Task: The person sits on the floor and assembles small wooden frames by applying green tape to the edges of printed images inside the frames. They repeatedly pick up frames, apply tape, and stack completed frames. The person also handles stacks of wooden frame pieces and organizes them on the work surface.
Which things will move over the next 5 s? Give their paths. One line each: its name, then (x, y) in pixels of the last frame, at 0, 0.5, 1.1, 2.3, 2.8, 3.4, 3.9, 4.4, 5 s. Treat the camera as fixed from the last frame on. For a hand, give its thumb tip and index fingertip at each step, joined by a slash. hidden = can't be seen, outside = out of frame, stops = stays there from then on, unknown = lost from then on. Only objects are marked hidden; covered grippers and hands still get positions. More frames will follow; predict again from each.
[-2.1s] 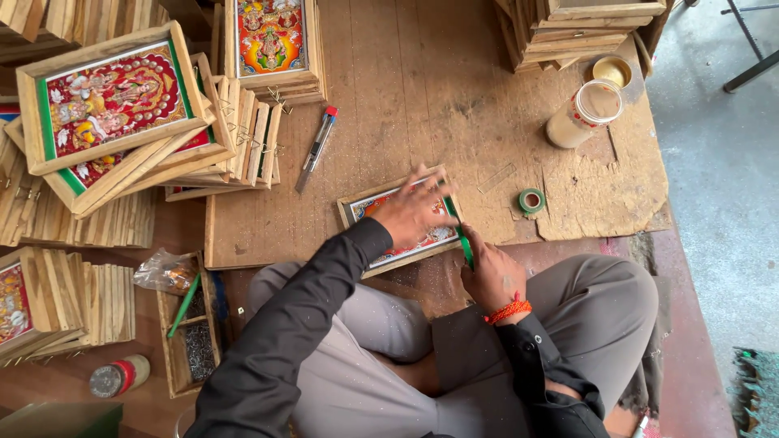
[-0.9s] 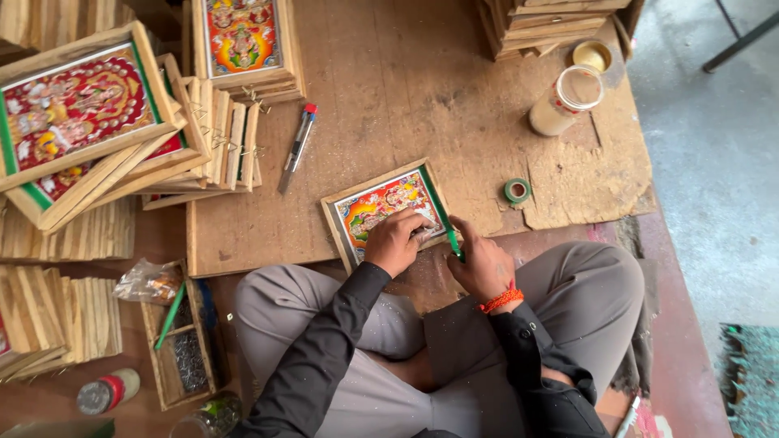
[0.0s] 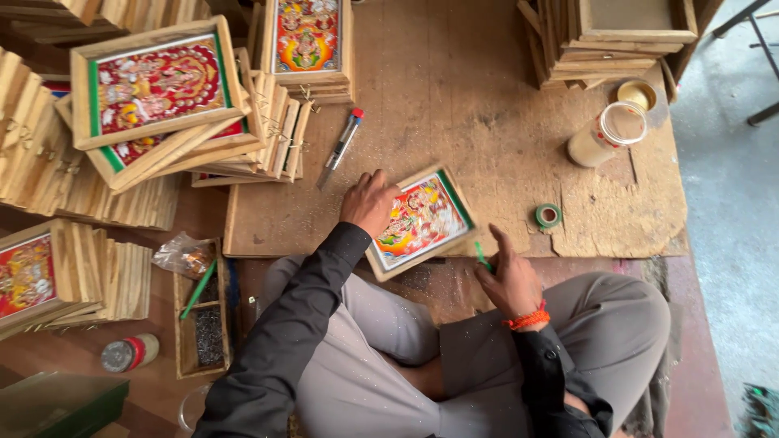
wooden frame with orange deity picture: (414, 223) (398, 216) (420, 235) (420, 235) (424, 237) (421, 236) stops
thin roll of green tape: (486, 262) (486, 252) (492, 244) (495, 257) (493, 277) (484, 267) (486, 257) (486, 265) (486, 264)
left hand: (387, 200)/(396, 193) (414, 256)/(408, 247) (469, 251)/(475, 244) (477, 246)/(478, 246) (455, 196)/(455, 198) (454, 198)/(456, 196) (450, 186)/(452, 181) (444, 215)/(458, 202) (448, 233)/(467, 232)
right hand: (477, 266)/(494, 223) (481, 250)/(508, 210) (490, 249)/(509, 215) (493, 262)/(498, 251) (488, 278)/(486, 265) (483, 274)/(479, 255) (487, 265)/(482, 236) (483, 271)/(484, 232) (480, 266)/(482, 233)

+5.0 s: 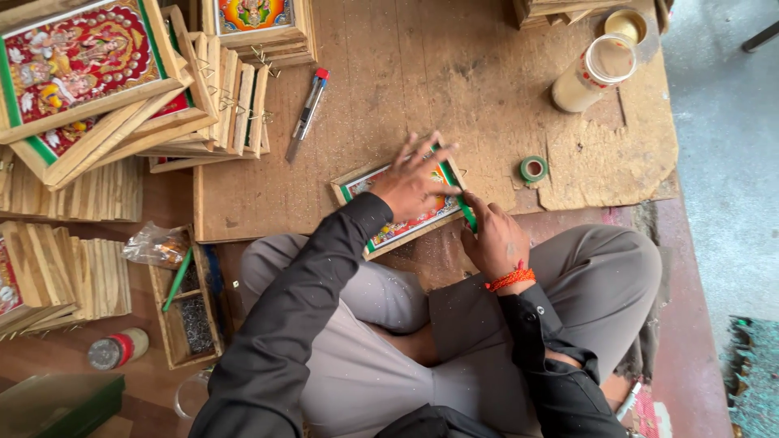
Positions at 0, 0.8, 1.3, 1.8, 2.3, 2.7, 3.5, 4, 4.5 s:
wooden frame with orange deity picture: (400, 196) (402, 196) (397, 195) (396, 195) (399, 193) (396, 199) (333, 130) (71, 62) (71, 62)
wooden frame with orange deity picture: (253, 8) (253, 8) (253, 8) (253, 8) (253, 8) (253, 8) (253, 8) (253, 8) outside
thin roll of green tape: (472, 224) (470, 221) (472, 226) (471, 220) (464, 220) (463, 223) (489, 191) (474, 194) (476, 193)
left hand: (431, 195)/(451, 192) (374, 202)/(373, 197) (442, 209)/(450, 200) (442, 208)/(451, 201) (448, 179)/(450, 167) (431, 204)/(454, 203) (350, 191)/(369, 168) (233, 71)/(228, 58) (333, 57)/(333, 28)
right hand: (466, 226)/(466, 192) (463, 227)/(464, 189) (463, 226)/(465, 189) (469, 227)/(465, 191) (467, 232)/(464, 190) (465, 232)/(463, 192) (488, 189)/(515, 155) (476, 192)/(503, 156) (481, 187)/(507, 155)

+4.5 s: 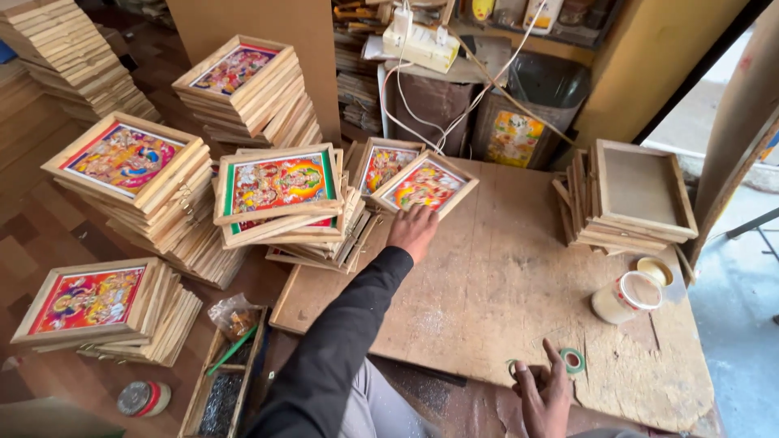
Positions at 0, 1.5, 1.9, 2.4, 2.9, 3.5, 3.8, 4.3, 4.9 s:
wooden frame with orange deity picture: (425, 189) (452, 341) (451, 345) (451, 344) (447, 342) (441, 349) (447, 344) stops
thin roll of green tape: (516, 369) (511, 372) (517, 406) hidden hidden hidden (503, 390) stops
left hand: (428, 227)/(434, 210) (499, 368)/(501, 370) (491, 306)/(483, 305) (488, 312)/(485, 314) (484, 316)/(485, 303) (471, 341)/(475, 334) (475, 368)/(496, 375) (475, 319)/(481, 315) (519, 336)/(516, 331)
right hand: (522, 365)/(549, 343) (518, 379)/(522, 369) (510, 398)/(513, 390) (511, 406)/(506, 375) (508, 407)/(503, 377) (504, 408)/(513, 364) (504, 405)/(507, 361) stops

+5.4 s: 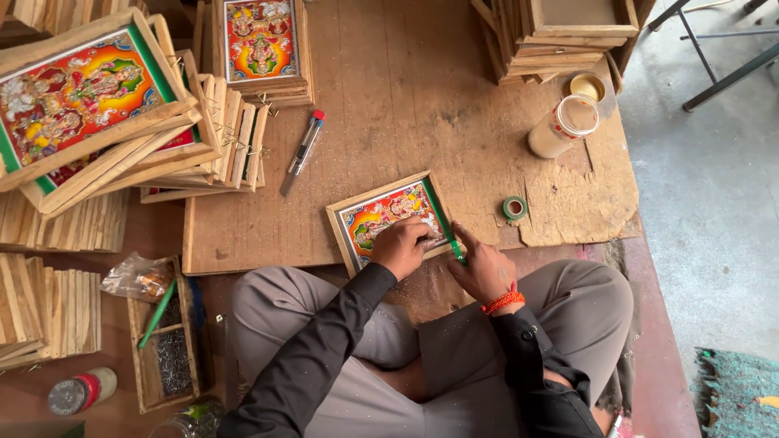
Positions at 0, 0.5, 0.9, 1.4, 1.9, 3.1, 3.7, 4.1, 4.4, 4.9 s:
thin roll of green tape: (460, 255) (456, 254) (453, 259) (455, 257) (460, 236) (454, 234) (460, 241) (468, 243) (467, 255) (462, 251)
left hand: (432, 242)/(432, 239) (425, 242)/(429, 239) (421, 242)/(429, 237) (368, 207)/(369, 198) (377, 269)/(366, 255) (440, 245)/(447, 237) (455, 252)/(453, 240) (438, 218)/(434, 220) (410, 173)/(405, 172) (416, 179)/(412, 180)
right hand: (449, 261)/(455, 222) (452, 265)/(453, 222) (452, 270)/(452, 222) (456, 258)/(466, 210) (466, 236)/(481, 194) (458, 239)/(470, 198) (461, 240)/(463, 211) (462, 247)/(465, 235) (459, 255)/(462, 245) (460, 259)/(447, 230)

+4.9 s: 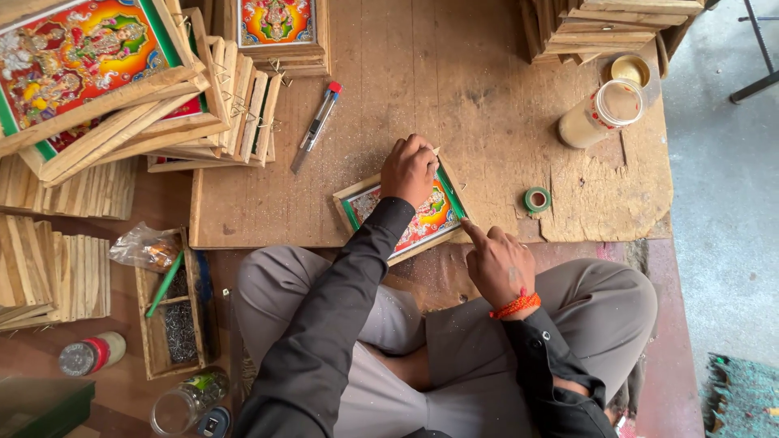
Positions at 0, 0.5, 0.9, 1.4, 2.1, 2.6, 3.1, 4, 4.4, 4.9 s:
thin roll of green tape: (480, 246) (475, 241) (472, 238) (471, 237) (470, 241) (472, 240) (472, 239) (464, 253) (468, 258) (471, 254)
left hand: (435, 162)/(430, 163) (433, 157)/(429, 152) (433, 220)/(459, 217) (419, 177)/(428, 158) (375, 218)/(375, 210) (378, 214)/(379, 209) (450, 222)/(455, 216) (449, 221)/(455, 215) (447, 167)/(454, 160) (430, 211)/(460, 218)

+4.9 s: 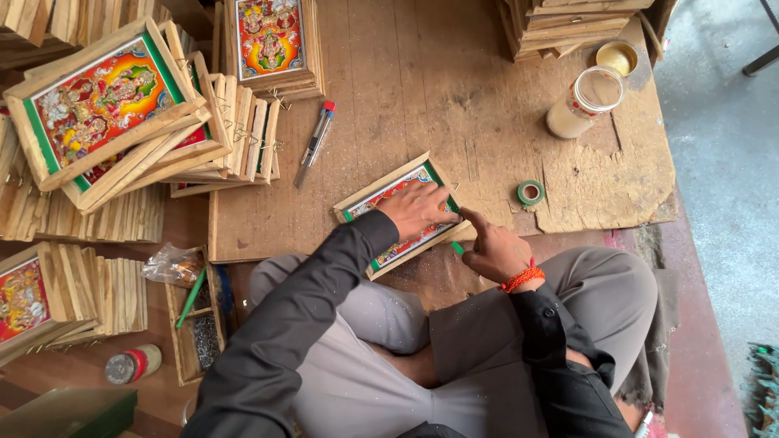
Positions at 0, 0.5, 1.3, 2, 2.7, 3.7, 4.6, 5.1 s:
wooden frame with orange deity picture: (402, 214) (398, 208) outside (80, 76) (134, 71) (323, 150) (367, 211) (373, 215)
thin roll of green tape: (458, 248) (457, 247) (463, 231) (463, 209) hidden (456, 207) stops
stack of green-taped wooden picture frames: (123, 136) (123, 136) (123, 136) (123, 136) (98, 106) (258, 140) (318, 168) (319, 167)
left hand: (428, 213)/(457, 217) (433, 248)/(428, 232) (83, 68)/(65, 44) (86, 137)/(57, 126) (51, 108)/(90, 104) (267, 220)/(235, 161) (272, 175)/(271, 143) (284, 181)/(261, 142)
right hand: (469, 254)/(462, 209) (472, 246)/(471, 201) (473, 221)/(493, 174) (478, 200)/(474, 189) (187, 40)/(217, 46) (395, 122)/(378, 76) (419, 198)/(408, 94) (412, 97)/(405, 69)

